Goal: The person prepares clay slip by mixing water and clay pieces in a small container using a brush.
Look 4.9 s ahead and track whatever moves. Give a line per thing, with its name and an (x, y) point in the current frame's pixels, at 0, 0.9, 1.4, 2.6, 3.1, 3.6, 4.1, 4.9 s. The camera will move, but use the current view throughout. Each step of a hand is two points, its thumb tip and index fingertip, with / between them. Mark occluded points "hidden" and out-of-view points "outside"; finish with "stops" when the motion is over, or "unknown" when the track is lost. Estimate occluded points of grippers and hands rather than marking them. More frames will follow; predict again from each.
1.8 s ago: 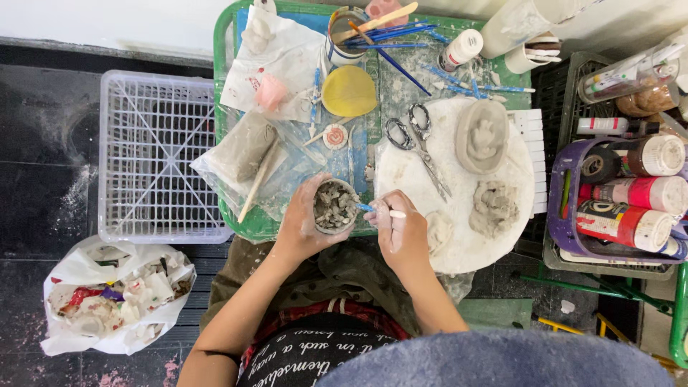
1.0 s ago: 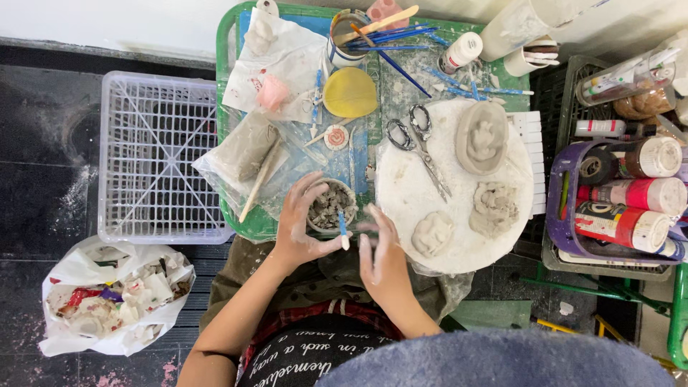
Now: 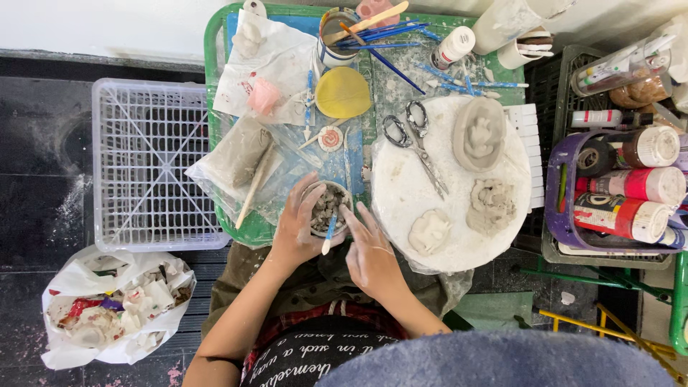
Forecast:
blue-handled brush with white end: (331, 227) (331, 227) (331, 227) (360, 238) (367, 224) (348, 231) (361, 219) (361, 216)
left hand: (346, 231)/(321, 186) (345, 234)/(324, 184) (347, 232)/(310, 179) (345, 235)/(321, 188) (348, 229)/(305, 185) (345, 235)/(312, 181) stops
right hand: (356, 249)/(350, 210) (355, 243)/(345, 219) (343, 254)/(349, 223) (356, 231)/(356, 231) (371, 217)/(365, 217) (349, 232)/(349, 227) (360, 218)/(357, 217) (360, 211)/(356, 211)

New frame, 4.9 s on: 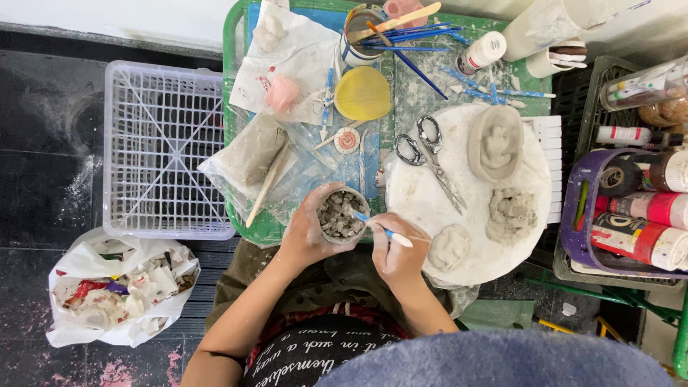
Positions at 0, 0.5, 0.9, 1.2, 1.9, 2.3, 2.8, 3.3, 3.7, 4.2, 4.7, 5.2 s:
blue-handled brush with white end: (378, 228) (366, 220) (377, 219) (367, 210) (377, 221) (375, 229) (377, 229) hidden hidden hidden (386, 247) (414, 232)
left hand: (358, 237)/(328, 187) (362, 234)/(323, 187) (359, 238)/(326, 187) (360, 238)/(329, 190) (371, 239)/(340, 187) (372, 238)/(341, 187) (371, 239)/(339, 189) (369, 239)/(337, 187) (364, 239)/(344, 188) (369, 236)/(341, 186) (371, 243)/(343, 187) (371, 246)/(334, 195)
right hand: (374, 220)/(371, 219) (363, 217)/(362, 218) (370, 214)/(366, 211) (368, 210)/(365, 205) (388, 213)/(374, 223) (390, 219)/(377, 235) (410, 222)/(396, 241) (365, 214)/(362, 226) (361, 207)/(352, 221) (354, 201)/(351, 216) (443, 284)/(406, 275) (451, 234)/(423, 226)

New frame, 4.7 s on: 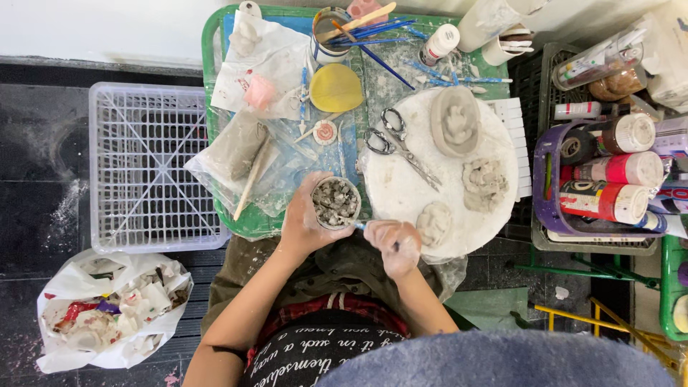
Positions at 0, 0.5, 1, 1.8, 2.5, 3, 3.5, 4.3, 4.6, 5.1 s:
blue-handled brush with white end: (368, 227) (392, 207) (379, 232) (379, 229) (397, 223) (382, 234) (385, 227) (391, 226) (354, 210) (339, 220)
left hand: (354, 226)/(321, 174) (354, 228)/(313, 182) (352, 224)/(315, 177) (351, 222)/(316, 174) (348, 227)/(323, 186) (349, 219)/(362, 207) (330, 204)/(333, 194) (339, 237)/(330, 220) (331, 229)/(317, 188) (331, 233)/(310, 191)
right hand: (423, 253)/(390, 251) (424, 204)/(399, 202) (409, 240)/(390, 251) (394, 238)/(383, 236) (415, 242)/(406, 232) (385, 241)/(373, 235) (402, 245)/(389, 236) (403, 239)/(396, 232) (361, 220)/(355, 216) (344, 239)/(344, 234)

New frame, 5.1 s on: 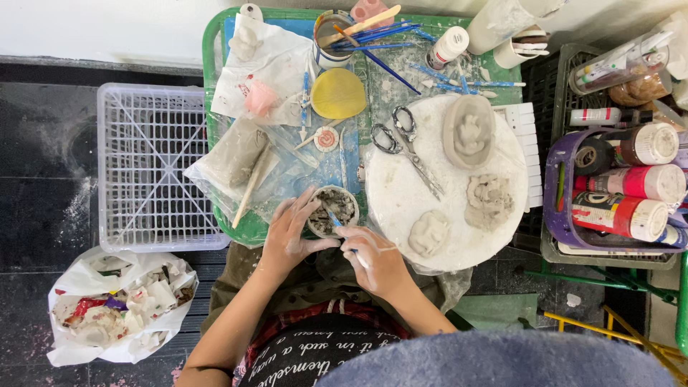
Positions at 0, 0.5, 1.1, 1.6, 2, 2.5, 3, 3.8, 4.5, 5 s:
small round container of clay pieces: (332, 212) (334, 212) (335, 213) (304, 222) (232, 215) (262, 211) (266, 216) (325, 198) (337, 208) (343, 216)
blue-handled brush with white end: (343, 233) (375, 241) (396, 257) (408, 234) (317, 218) (312, 226) stops
thin clay-covered pale blue sculpting tool: (343, 159) (343, 159) (343, 159) (343, 159) (343, 159) (343, 159) (333, 183) (337, 160) stops
left hand: (336, 243)/(315, 200) (335, 242)/(309, 210) (346, 240)/(316, 187) (330, 244)/(288, 197) (273, 227)/(180, 196) (296, 224)/(240, 188) (299, 230)/(252, 191) (343, 223)/(315, 167) (336, 238)/(335, 174) (351, 246)/(345, 185)
right hand: (348, 251)/(349, 245) (392, 254)/(385, 250) (409, 264)/(407, 260) (436, 245)/(423, 239) (318, 230)/(314, 216) (338, 229)/(335, 193) (339, 211)/(332, 169) (427, 222)/(429, 216) (379, 227)/(379, 221) (359, 223)/(360, 217)

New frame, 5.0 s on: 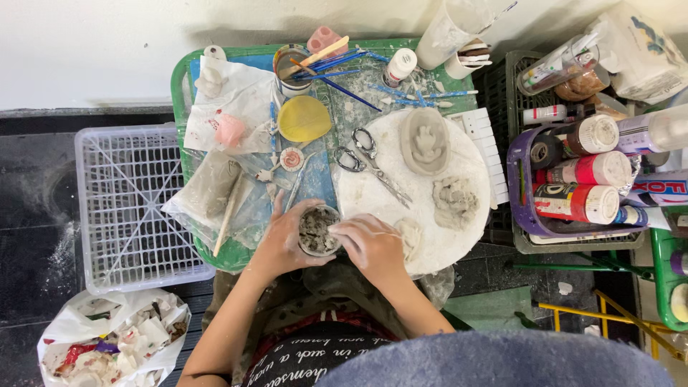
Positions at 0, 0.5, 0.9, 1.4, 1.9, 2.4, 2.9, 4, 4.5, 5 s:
blue-handled brush with white end: (273, 198) (273, 198) (273, 198) (273, 198) (273, 198) (273, 198) (273, 198) (273, 198) (273, 198) (253, 251)
thin clay-covered pale blue sculpting tool: (298, 183) (299, 181) (312, 206) (306, 244) (302, 242) (298, 246) (294, 241) (301, 189) (294, 182) (294, 182)
left hand: (333, 259)/(319, 201) (303, 197)/(291, 186) (304, 221)/(302, 209) (296, 248)/(306, 246) (289, 246)/(295, 241) (289, 248)/(291, 238) (280, 254)/(288, 241) (291, 214)/(289, 197) (280, 224)/(272, 225) (265, 233)/(247, 205)
right hand: (336, 235)/(336, 229) (323, 238)/(329, 233) (342, 218)/(343, 194) (322, 229)/(315, 227) (317, 232)/(319, 230) (327, 240)/(327, 233) (326, 236)/(325, 231) (351, 230)/(351, 219) (350, 252)/(354, 247) (357, 259)/(360, 253)

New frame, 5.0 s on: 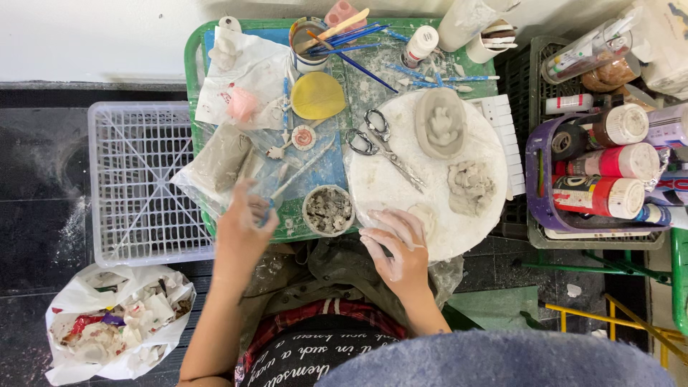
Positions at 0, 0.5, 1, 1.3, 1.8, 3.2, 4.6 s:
small round container of clay pieces: (328, 211) (328, 211) (328, 211) (328, 207) (317, 203) (316, 188) (319, 188)
blue-handled brush with white end: (261, 218) (396, 222) (513, 235) (492, 229) (486, 220) (467, 243) (420, 236)
left hand: (273, 210)/(256, 180) (383, 244)/(385, 225) (353, 236)/(321, 176) (349, 228)/(306, 174) (344, 222)/(310, 177) (339, 204)/(297, 161) (341, 206)/(296, 165)
right hand: (365, 239)/(368, 232) (387, 228)/(378, 210) (513, 249)/(514, 240) (487, 239)/(490, 232) (475, 229)/(477, 215) (456, 249)/(459, 239) (415, 243)/(423, 235)

